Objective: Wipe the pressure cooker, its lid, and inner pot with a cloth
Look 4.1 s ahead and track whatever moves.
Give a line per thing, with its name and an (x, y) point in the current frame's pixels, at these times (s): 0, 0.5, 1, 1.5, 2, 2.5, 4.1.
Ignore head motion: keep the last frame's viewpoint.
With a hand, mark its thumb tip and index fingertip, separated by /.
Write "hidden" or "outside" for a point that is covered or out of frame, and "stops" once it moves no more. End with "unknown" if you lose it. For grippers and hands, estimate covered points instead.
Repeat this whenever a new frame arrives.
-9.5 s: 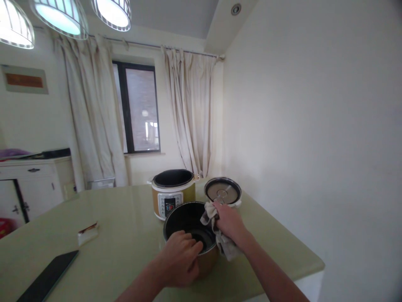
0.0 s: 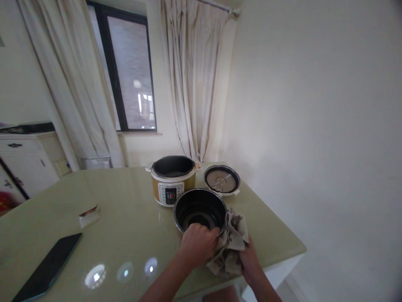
copper inner pot with black interior: (200, 221) (196, 216) (202, 233) (204, 225) (207, 232) (207, 238) (198, 227)
patterned beige cloth: (231, 243) (220, 217) (194, 200) (226, 209) (227, 211) (195, 205) (227, 245)
left hand: (216, 237)/(213, 238) (215, 236)/(207, 235) (208, 260)/(195, 256) (215, 248)/(202, 242) (220, 258)/(206, 255) (212, 262)/(201, 261) (218, 234)/(212, 240)
right hand: (229, 229)/(230, 219) (215, 213)/(215, 199) (192, 204)/(185, 193) (219, 204)/(219, 198) (221, 210)/(221, 199) (193, 208)/(188, 198) (215, 248)/(219, 235)

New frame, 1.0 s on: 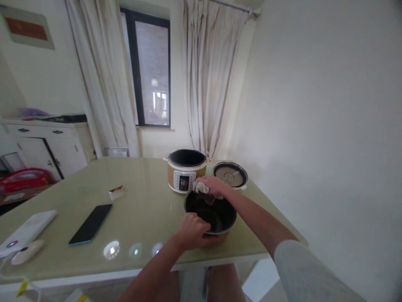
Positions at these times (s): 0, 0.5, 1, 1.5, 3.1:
patterned beige cloth: (204, 190) (233, 201) (234, 202) (205, 193) (232, 230)
left hand: (215, 238)/(204, 234) (222, 229)/(210, 224) (225, 237)/(213, 235) (218, 240)/(208, 238) (225, 218)/(219, 223)
right hand: (203, 193)/(197, 183) (227, 195)/(227, 191) (229, 200)/(229, 191) (204, 195)/(199, 187) (221, 230)/(226, 221)

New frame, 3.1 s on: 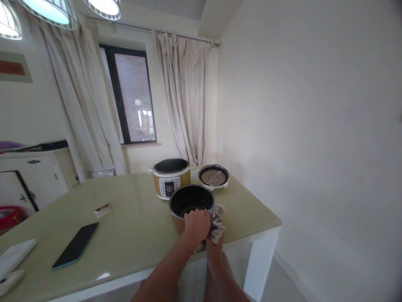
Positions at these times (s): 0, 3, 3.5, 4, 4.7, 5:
patterned beige cloth: (216, 223) (210, 219) (215, 214) (219, 208) (203, 219) (204, 218)
left hand: (207, 212)/(203, 219) (205, 212)/(198, 218) (200, 217)/(194, 223) (199, 227)/(189, 229) (195, 226)/(189, 225) (186, 224)/(182, 219)
right hand: (206, 225)/(211, 217) (208, 210)/(211, 206) unknown

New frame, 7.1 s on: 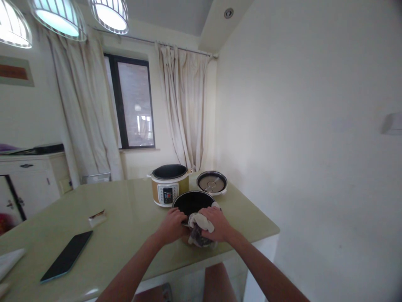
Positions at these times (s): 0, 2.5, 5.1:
copper inner pot with black interior: (194, 216) (192, 209) (225, 201)
patterned beige cloth: (201, 227) (169, 229) hidden
left hand: (186, 229)/(185, 226) (181, 240)/(171, 230) unknown
right hand: (201, 232)/(199, 219) (175, 232)/(173, 227) (233, 202)/(233, 210)

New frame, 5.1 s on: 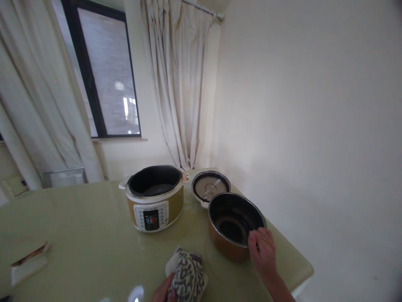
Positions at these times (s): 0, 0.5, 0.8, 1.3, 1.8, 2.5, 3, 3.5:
copper inner pot with black interior: (236, 225) (232, 215) stops
patterned beige cloth: hidden hidden (189, 281) (194, 284) (196, 278) (223, 292) (174, 208) (169, 224)
gold and white pressure cooker body: (155, 198) (155, 198) (155, 198) (155, 198) (154, 207) (157, 248) (153, 249) (155, 245)
right hand: (251, 233)/(252, 246) (245, 219)/(244, 228) (243, 215)/(242, 224) (201, 287)/(202, 252) (208, 265)/(210, 251) (235, 257)/(224, 257) (174, 211)/(171, 197) (157, 243)/(168, 217)

